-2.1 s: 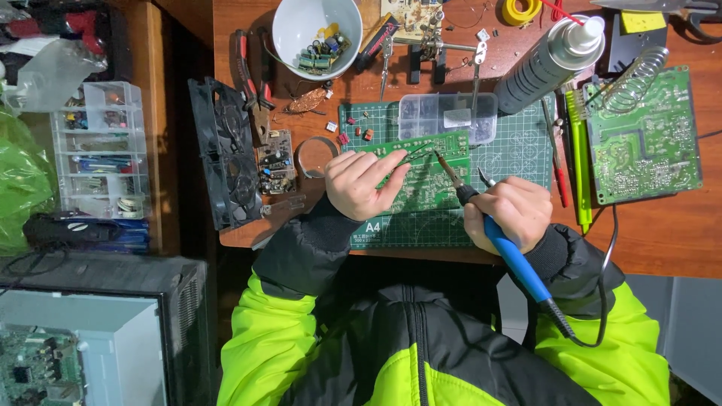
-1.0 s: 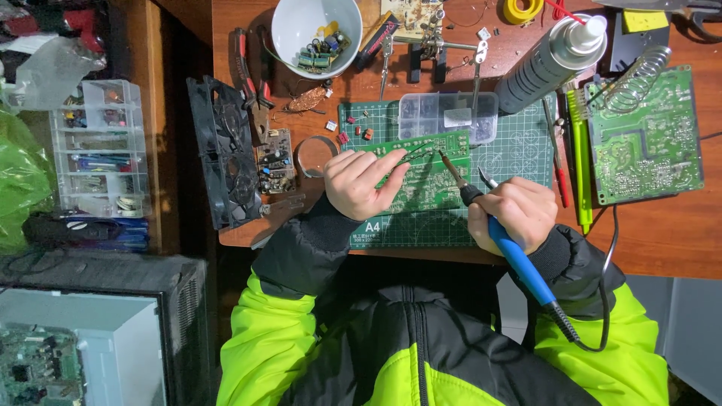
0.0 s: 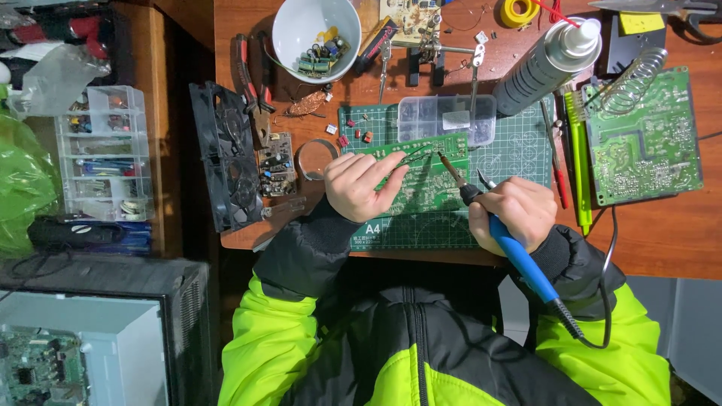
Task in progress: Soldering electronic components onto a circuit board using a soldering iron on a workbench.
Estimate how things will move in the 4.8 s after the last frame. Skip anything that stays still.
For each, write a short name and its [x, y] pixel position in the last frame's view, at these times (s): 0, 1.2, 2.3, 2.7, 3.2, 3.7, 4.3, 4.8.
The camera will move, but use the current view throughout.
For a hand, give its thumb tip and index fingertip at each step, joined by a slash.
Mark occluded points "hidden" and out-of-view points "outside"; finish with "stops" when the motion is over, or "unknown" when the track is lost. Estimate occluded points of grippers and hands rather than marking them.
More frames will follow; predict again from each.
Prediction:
blue soldering iron: [504, 237] [537, 203] [536, 208] stops
right hand: [479, 204]/[477, 205] [510, 164]/[512, 183] [508, 169]/[508, 186] stops

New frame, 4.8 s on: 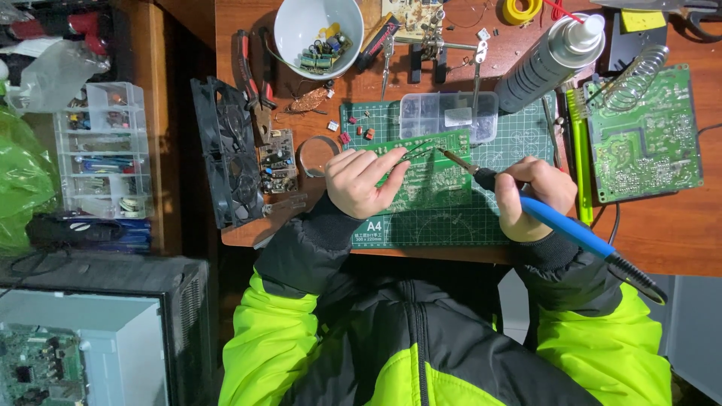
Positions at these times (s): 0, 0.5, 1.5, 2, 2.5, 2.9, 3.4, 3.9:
blue soldering iron: [532, 208] [534, 209] [530, 209] [532, 211] [525, 214] [528, 219] [544, 224] [539, 225]
black curved tweezers: [408, 155] [408, 154] [408, 153] [406, 153] [398, 157] [388, 152] [404, 154] [409, 154]
left hand: [406, 164]/[406, 152] [405, 164]/[405, 152] [405, 164]/[405, 152] [403, 165]/[403, 153] [397, 169]/[388, 165] [380, 162]/[389, 150] [400, 161]/[402, 151] [404, 162]/[406, 154]
right hand: [506, 169]/[504, 183] [507, 171]/[504, 184] [504, 170]/[501, 185] [505, 173]/[503, 186] [494, 177]/[492, 191] [499, 182]/[496, 198] [516, 186]/[514, 202] [512, 187]/[509, 201]

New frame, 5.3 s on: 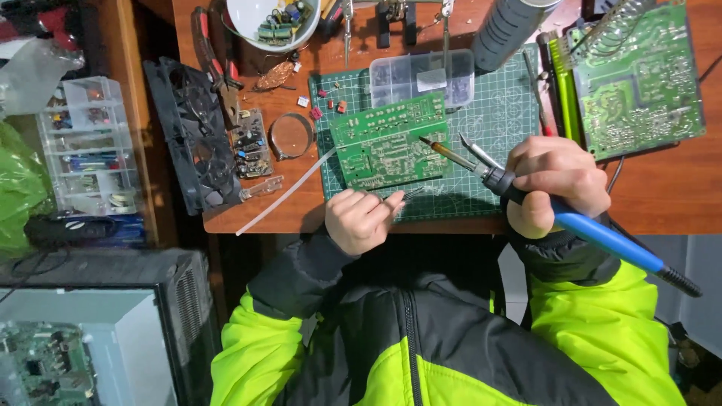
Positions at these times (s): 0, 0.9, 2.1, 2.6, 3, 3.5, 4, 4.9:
blue soldering iron: [558, 214] [559, 209] [560, 198] [557, 199] [551, 200] [548, 201] [550, 199] [550, 192]
left hand: [405, 202]/[393, 207] [416, 202]/[398, 213] [410, 195]/[386, 219] [411, 195]/[390, 216] [412, 198]/[388, 219] [415, 200]/[391, 217] [406, 197]/[397, 206] [404, 203]/[390, 222]
right hand: [541, 188]/[529, 186] [534, 177]/[525, 179] [540, 159]/[536, 164] [537, 160]/[532, 167] [524, 166]/[521, 169] [523, 167]/[519, 172] [528, 164]/[524, 168] [526, 158]/[524, 161]

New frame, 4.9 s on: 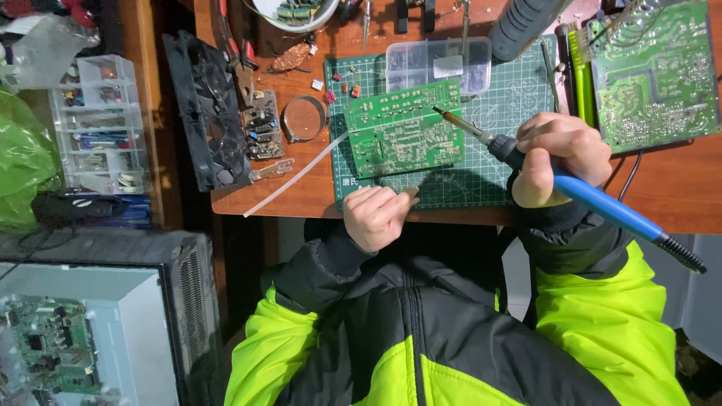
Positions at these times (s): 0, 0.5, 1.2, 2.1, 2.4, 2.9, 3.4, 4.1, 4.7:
blue soldering iron: [560, 183] [557, 183] [564, 182] [558, 162] [560, 165] [564, 166] [578, 159] [572, 166] [566, 170]
black curved tweezers: [415, 194] [420, 193] [413, 183] [398, 110] [401, 112] [420, 119] [429, 113] stops
left hand: [412, 192]/[397, 211] [420, 196]/[418, 190] [409, 184]/[406, 177] [392, 119]/[391, 106] [395, 119]/[395, 109] [414, 122]/[414, 113] [424, 115]/[423, 112] stops
right hand: [538, 148]/[535, 152] [535, 148]/[533, 153] [545, 146]/[542, 153] [534, 124]/[531, 133] [538, 129]/[539, 137] [542, 124]/[543, 134] [553, 121]/[554, 134] [548, 127]/[549, 140] [539, 133]/[544, 148]

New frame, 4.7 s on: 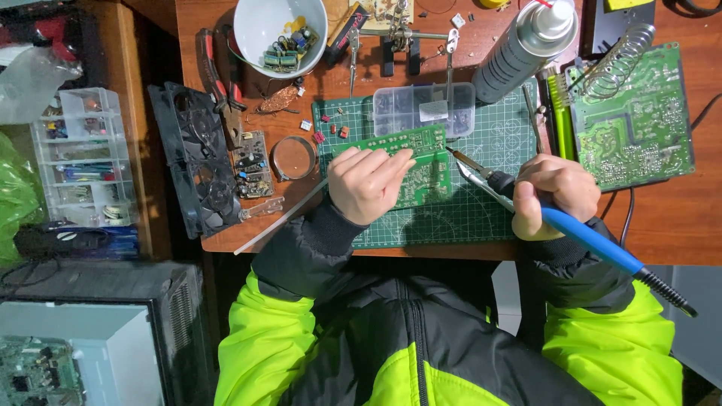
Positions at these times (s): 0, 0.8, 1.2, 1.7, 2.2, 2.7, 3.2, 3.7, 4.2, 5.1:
blue soldering iron: [551, 215] [547, 215] [542, 214] [542, 215] [535, 213] stops
right hand: [524, 180]/[529, 191] [521, 177]/[527, 193] [513, 175]/[518, 190] [514, 174]/[520, 195] [508, 173]/[515, 194] [506, 177]/[508, 193] stops

